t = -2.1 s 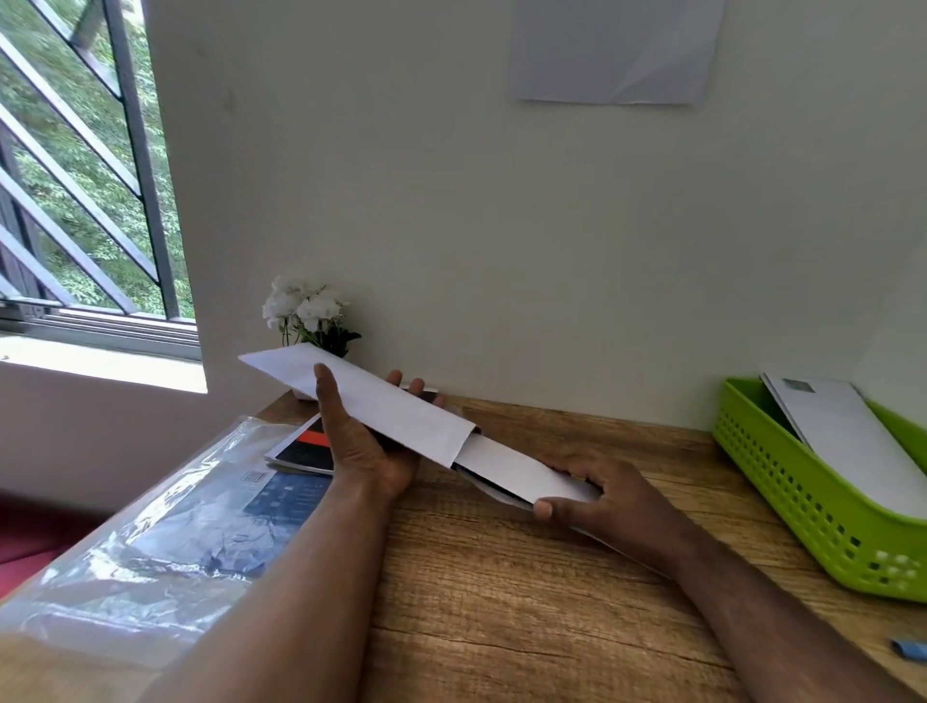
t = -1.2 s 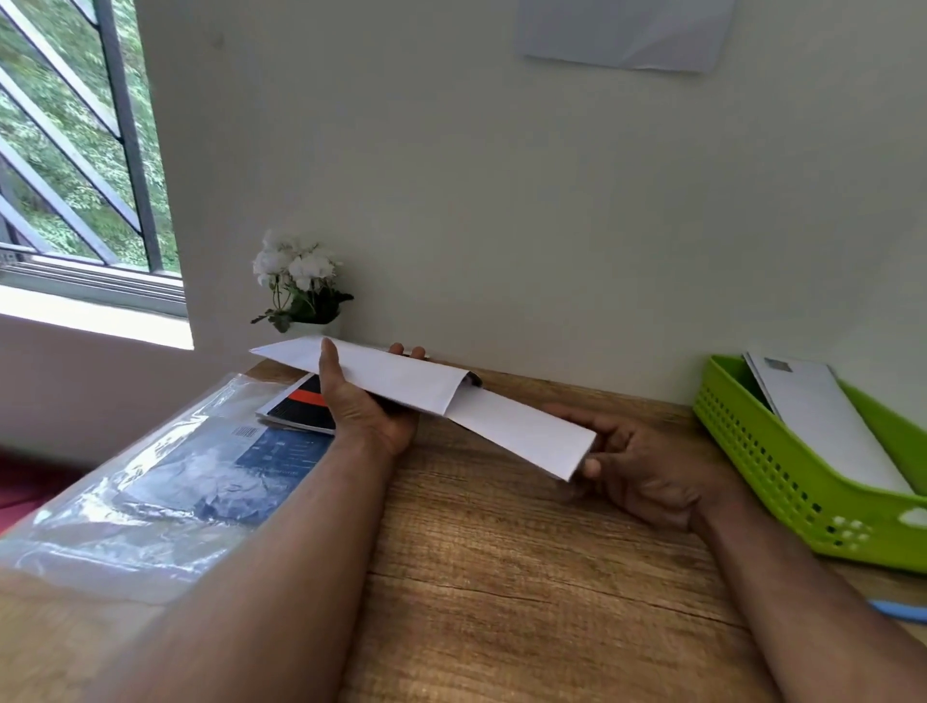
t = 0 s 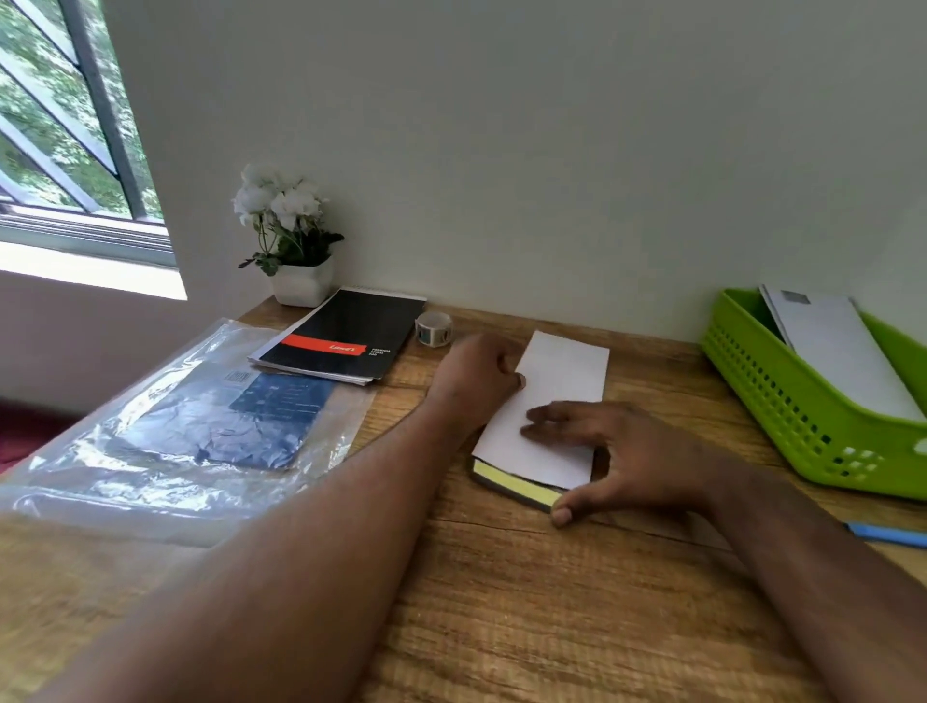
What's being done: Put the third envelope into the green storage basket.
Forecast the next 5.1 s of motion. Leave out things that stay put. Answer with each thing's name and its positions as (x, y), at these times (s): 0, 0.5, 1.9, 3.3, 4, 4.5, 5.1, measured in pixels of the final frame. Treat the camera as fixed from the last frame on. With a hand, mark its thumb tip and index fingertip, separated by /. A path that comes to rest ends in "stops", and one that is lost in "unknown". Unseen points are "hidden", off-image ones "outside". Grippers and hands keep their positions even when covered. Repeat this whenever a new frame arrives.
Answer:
white envelope: (550, 409) (587, 386) (584, 391) (582, 385) (546, 360) (540, 424) (546, 436)
left hand: (517, 374)/(519, 352) (574, 448)/(563, 422) (527, 413)/(536, 416) (562, 421)/(578, 415) (451, 334)/(434, 290) (442, 353)/(441, 319) (443, 345)/(439, 319)
right hand: (545, 516)/(511, 420) (567, 446)/(565, 427) (590, 439)/(597, 432) (579, 454)/(570, 426) (589, 365)/(600, 303) (540, 438)/(535, 413) (532, 451)/(533, 393)

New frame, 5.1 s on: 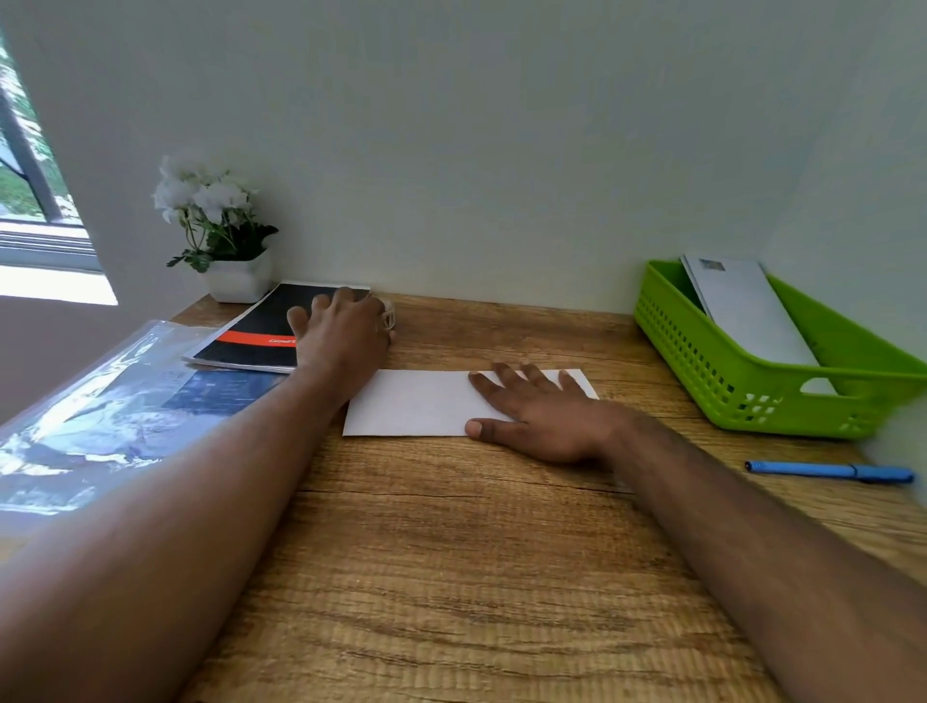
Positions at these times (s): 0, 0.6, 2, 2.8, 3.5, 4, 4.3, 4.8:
roll of stamp stickers: (385, 316) (425, 301) (509, 338) (503, 345) (499, 343) (497, 346) (498, 344) (413, 339)
small stamp sticker: hidden hidden hidden hidden hidden hidden (523, 323) (510, 342)
left hand: (385, 330)/(381, 306) (428, 299)/(425, 299) (505, 349)/(510, 333) (502, 360)/(510, 335) (500, 347)/(510, 332) (501, 348)/(510, 331) (492, 350)/(500, 325) (409, 342)/(420, 349)
right hand: (472, 423)/(473, 371) (471, 376)/(482, 325) (535, 311)/(525, 298) (518, 336)/(514, 319) (513, 340)/(509, 318) (515, 332)/(513, 334) (541, 311)/(538, 312) (523, 335)/(522, 339)

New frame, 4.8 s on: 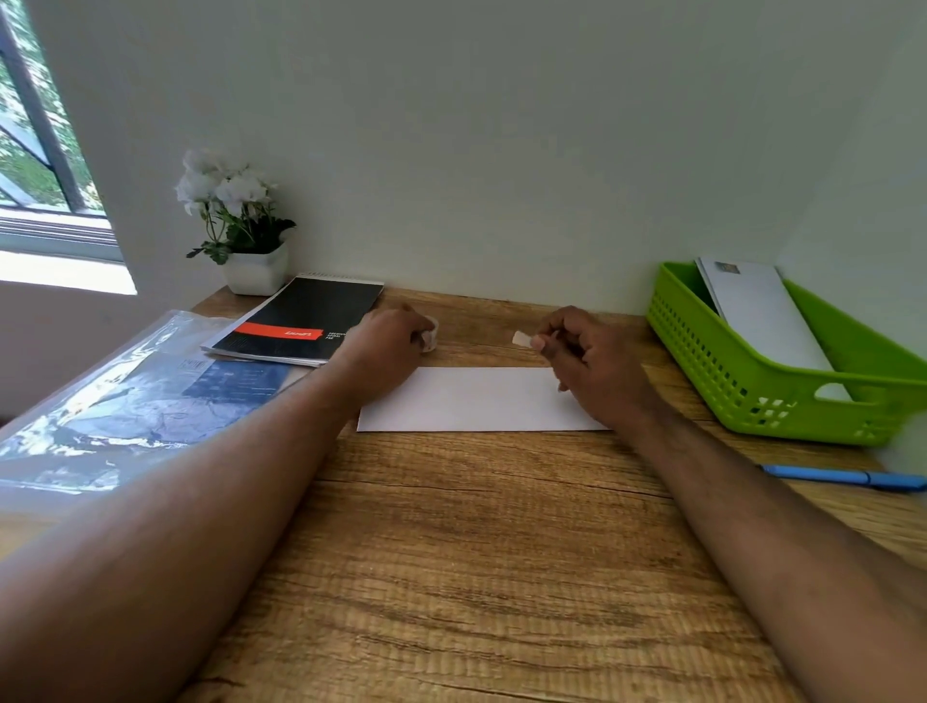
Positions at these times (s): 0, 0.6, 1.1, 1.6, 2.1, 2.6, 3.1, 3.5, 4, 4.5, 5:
small stamp sticker: (523, 339) (502, 344) (516, 369) (601, 366) (584, 373) (581, 377) (581, 379) stops
left hand: (422, 338)/(432, 345) (501, 336)/(498, 305) (497, 351)/(524, 285) (533, 397)/(535, 368) (529, 398)/(550, 372) (530, 398)/(551, 368) (530, 397)/(549, 368) (529, 396)/(548, 369) (519, 399)/(543, 376) stops
right hand: (536, 333)/(536, 337) (516, 351)/(505, 343) (515, 361)/(514, 354) (602, 369)/(613, 352) (583, 372)/(607, 342) (580, 379)/(603, 349) (576, 378)/(590, 366) (578, 377)/(572, 366) (582, 364)/(592, 378) (565, 387)/(555, 375) (568, 383)/(564, 348)

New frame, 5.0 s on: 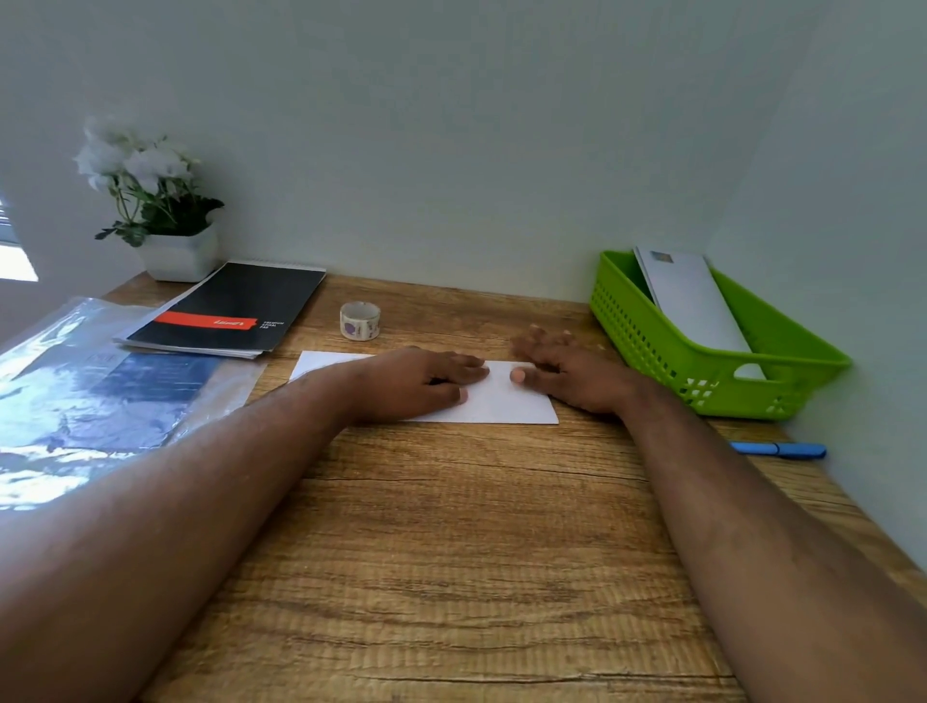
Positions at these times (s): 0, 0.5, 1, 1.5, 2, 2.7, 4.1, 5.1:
white envelope: (424, 387) (422, 386) (422, 386) (421, 385) (425, 416) (465, 402) (709, 283) (689, 295)
small stamp sticker: (522, 370) (522, 370) (522, 370) (521, 367) (482, 344) (470, 293) (672, 214) (661, 251)
left hand: (468, 388)/(490, 364) (478, 391)/(489, 360) (479, 391)/(491, 360) (479, 393)/(487, 361) (453, 369)/(433, 335) (431, 323)/(430, 333) (650, 292)/(625, 269) (649, 293)/(622, 272)
right hand: (513, 370)/(510, 335) (513, 364)/(513, 340) (528, 361)/(521, 357) (495, 387)/(509, 314) (497, 367)/(526, 316) (506, 307)/(538, 270) (719, 237)/(728, 204) (647, 317)/(681, 279)

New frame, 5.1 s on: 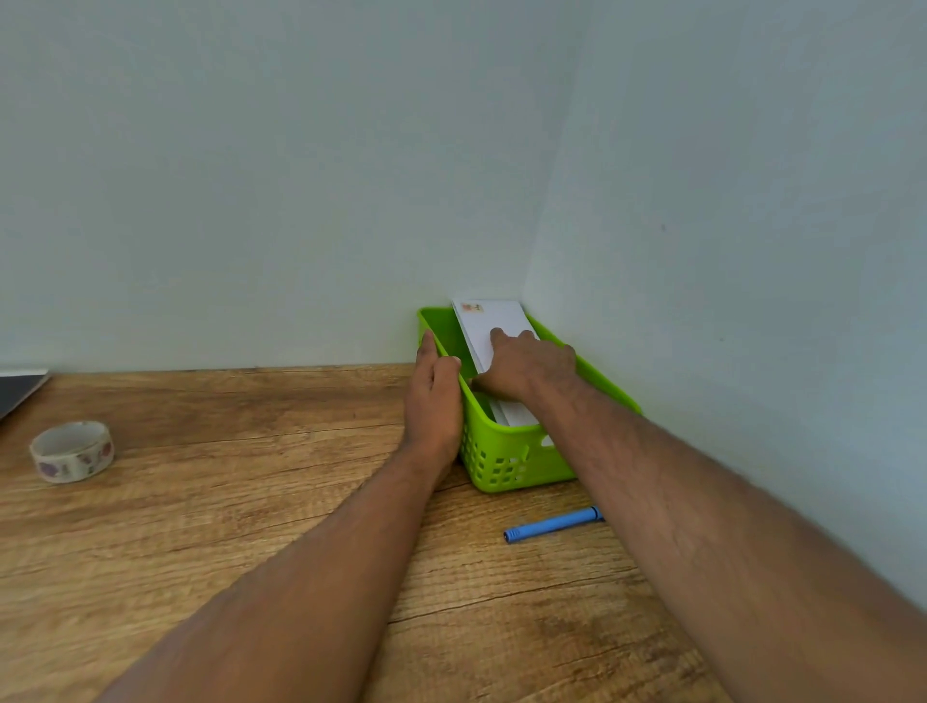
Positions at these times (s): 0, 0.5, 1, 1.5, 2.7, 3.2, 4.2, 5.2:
roll of stamp stickers: (72, 451) (72, 451) (72, 451) (72, 451) (246, 467) (670, 585) (661, 584) (661, 584)
left hand: (457, 359)/(438, 332) (457, 359)/(445, 334) (457, 357)/(431, 330) (406, 404)/(380, 367) (99, 527)/(96, 429) (609, 624)/(600, 528) (152, 581)/(162, 501) (129, 522)/(135, 473)
right hand: (467, 378)/(498, 332) (467, 395)/(497, 345) (473, 406)/(494, 335) (363, 353)/(381, 326) (186, 507)/(254, 431) (670, 610)/(691, 559) (191, 569)/(213, 503) (166, 520)/(207, 487)

